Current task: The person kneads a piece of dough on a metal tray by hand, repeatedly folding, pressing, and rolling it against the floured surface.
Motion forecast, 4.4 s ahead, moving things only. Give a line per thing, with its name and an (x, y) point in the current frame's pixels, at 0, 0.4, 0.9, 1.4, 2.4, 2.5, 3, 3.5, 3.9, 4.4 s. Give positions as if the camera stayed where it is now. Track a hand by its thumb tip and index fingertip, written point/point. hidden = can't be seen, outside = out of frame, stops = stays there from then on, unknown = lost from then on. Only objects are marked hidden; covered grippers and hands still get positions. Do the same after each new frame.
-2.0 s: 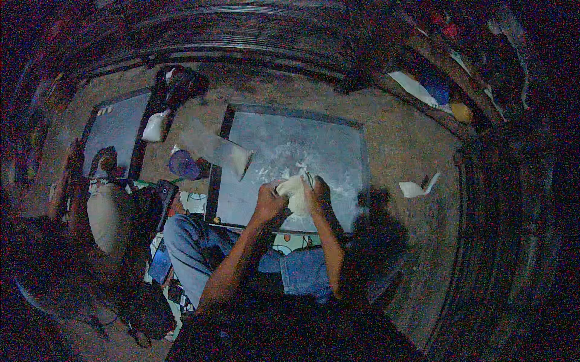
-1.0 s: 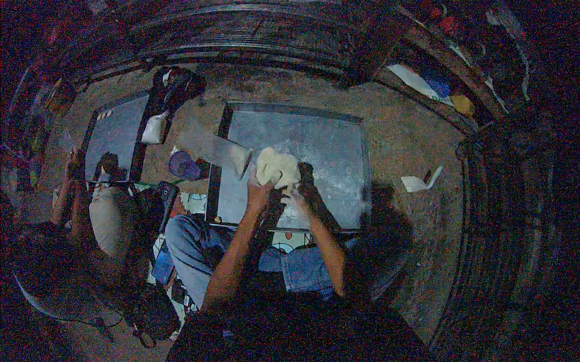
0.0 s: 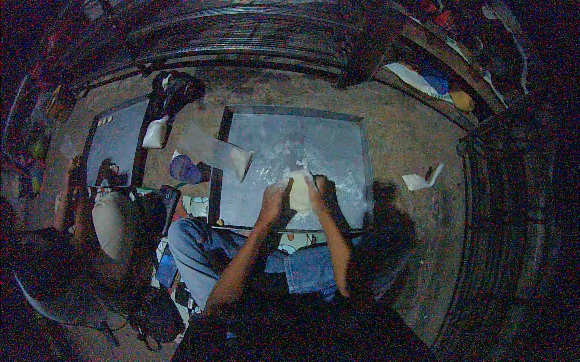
pale lump of dough: (300, 191) (286, 192) (290, 197) (284, 195) (292, 191) (290, 190) (288, 184) (288, 186) (292, 191) (286, 189)
left hand: (288, 191)/(288, 184) (276, 183)/(276, 178) (287, 185)/(283, 177) (281, 187)/(280, 179) (289, 192)/(287, 183) (283, 187)/(283, 181) (284, 185)/(282, 179) (272, 173)/(267, 167) (272, 179)/(270, 174) (255, 178)/(253, 179)
right hand: (298, 181)/(308, 183) (293, 179)/(294, 176) (296, 180)/(304, 183) (291, 180)/(300, 184) (301, 179)/(305, 180) (295, 180)/(299, 181) (289, 192)/(296, 179) (306, 183)/(314, 181) (308, 175)/(314, 178) (311, 181)/(314, 174)

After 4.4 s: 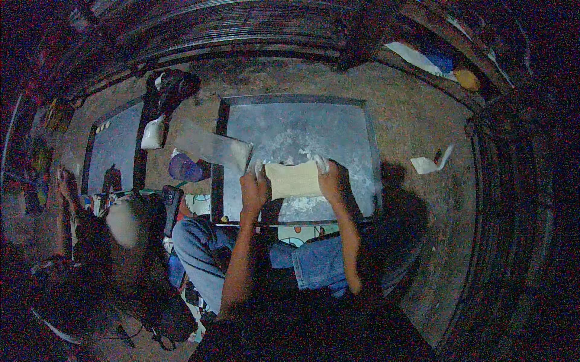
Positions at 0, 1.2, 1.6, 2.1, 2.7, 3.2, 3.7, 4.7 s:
pale lump of dough: (294, 179) (295, 192) (294, 181) (295, 177) (288, 182) (296, 182) (303, 179) (283, 169)
left hand: (261, 169)/(259, 170) (289, 169)/(292, 170) (273, 164)/(273, 163) (284, 168)/(293, 163) (275, 169)/(268, 158) (279, 171)/(279, 166) (287, 174)/(282, 166) (251, 159)/(251, 151)
right hand: (320, 169)/(323, 163) (291, 172)/(294, 166) (305, 176)/(313, 157) (298, 165)/(304, 160) (303, 164)/(298, 163) (306, 170)/(315, 160) (309, 167)/(317, 155) (301, 162)/(309, 153)

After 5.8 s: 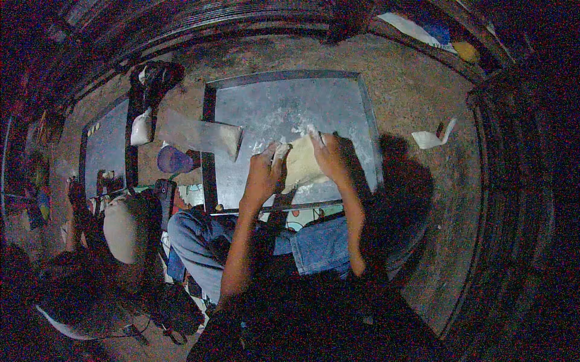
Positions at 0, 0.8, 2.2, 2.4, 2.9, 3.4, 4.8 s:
pale lump of dough: (302, 159) (283, 142) (287, 154) (284, 154) (281, 159) (280, 155) (279, 152)
left hand: (280, 154)/(285, 150) (261, 161)/(255, 156) (265, 166)/(265, 161) (262, 168)/(259, 164) (261, 170)/(259, 162) (264, 160)/(263, 159) (279, 173)/(276, 153)
right hand: (307, 132)/(315, 139) (286, 177)/(280, 156) (288, 171)/(275, 153) (284, 172)/(277, 154) (274, 162)/(263, 148) (282, 161)/(271, 150) (283, 161)/(287, 140)

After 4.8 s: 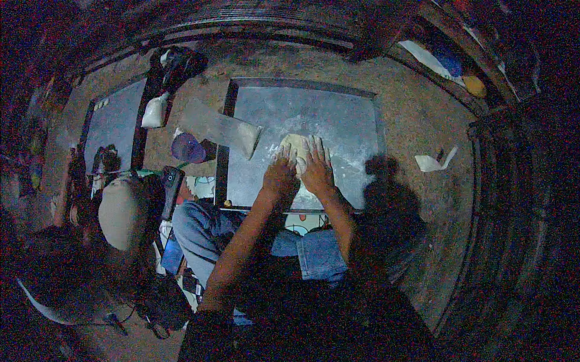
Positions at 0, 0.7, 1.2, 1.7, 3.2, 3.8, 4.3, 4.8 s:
left hand: (295, 172)/(293, 152) (286, 176)/(282, 176) (283, 184)/(280, 186) (279, 181)/(276, 179) (296, 150)/(287, 136) (286, 147)/(285, 133) (294, 146)/(291, 134) (293, 143)/(289, 129)
right hand: (300, 161)/(306, 140) (307, 169)/(305, 151) (303, 166)/(303, 165) (289, 171)/(287, 156) (322, 143)/(325, 132) (311, 141)/(316, 128) stops

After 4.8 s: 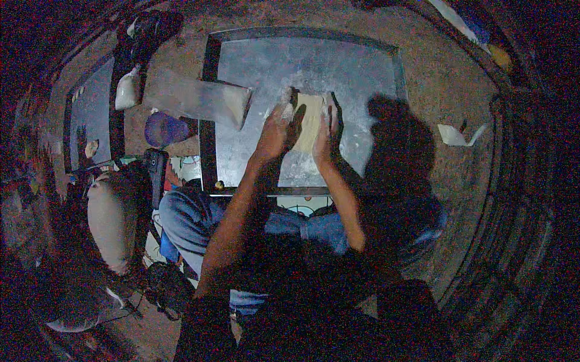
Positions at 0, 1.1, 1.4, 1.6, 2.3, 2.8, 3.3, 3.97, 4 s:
left hand: (300, 112)/(295, 94) (306, 115)/(302, 95) (294, 104)/(290, 92) (309, 107)/(302, 87) (302, 100)/(301, 92) (295, 109)/(287, 96) (302, 138)/(288, 119) (314, 146)/(307, 125) (314, 146)/(306, 127)
right hand: (319, 109)/(331, 94) (311, 100)/(312, 88) (323, 103)/(329, 88) (313, 102)/(322, 89) (299, 102)/(304, 84) (318, 110)/(314, 83) (318, 125)/(301, 104) (323, 141)/(322, 119) (325, 141)/(323, 121)

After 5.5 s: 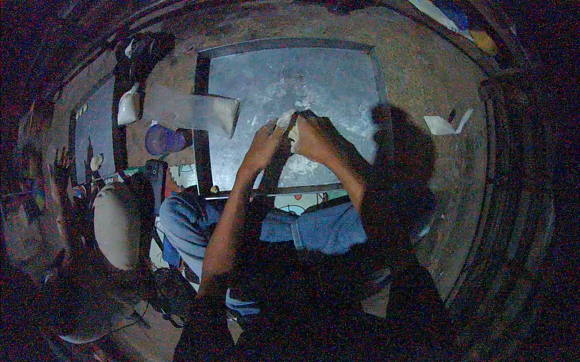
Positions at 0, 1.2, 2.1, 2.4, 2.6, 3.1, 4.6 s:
pale lump of dough: (293, 132) (289, 130) (285, 124) (285, 121) (290, 117) (281, 122) (312, 125)
left hand: (286, 120)/(287, 124) (282, 122)/(282, 119) (286, 136)/(278, 122) (284, 136)/(279, 121) (283, 127)/(279, 115) (283, 125)/(276, 115) (303, 124)/(287, 108)
right hand: (295, 144)/(296, 126) (296, 109)/(302, 110) (290, 143)/(295, 112) (287, 139)/(295, 116) (289, 130)/(293, 115) (290, 151)/(291, 111) (316, 96)/(316, 104)

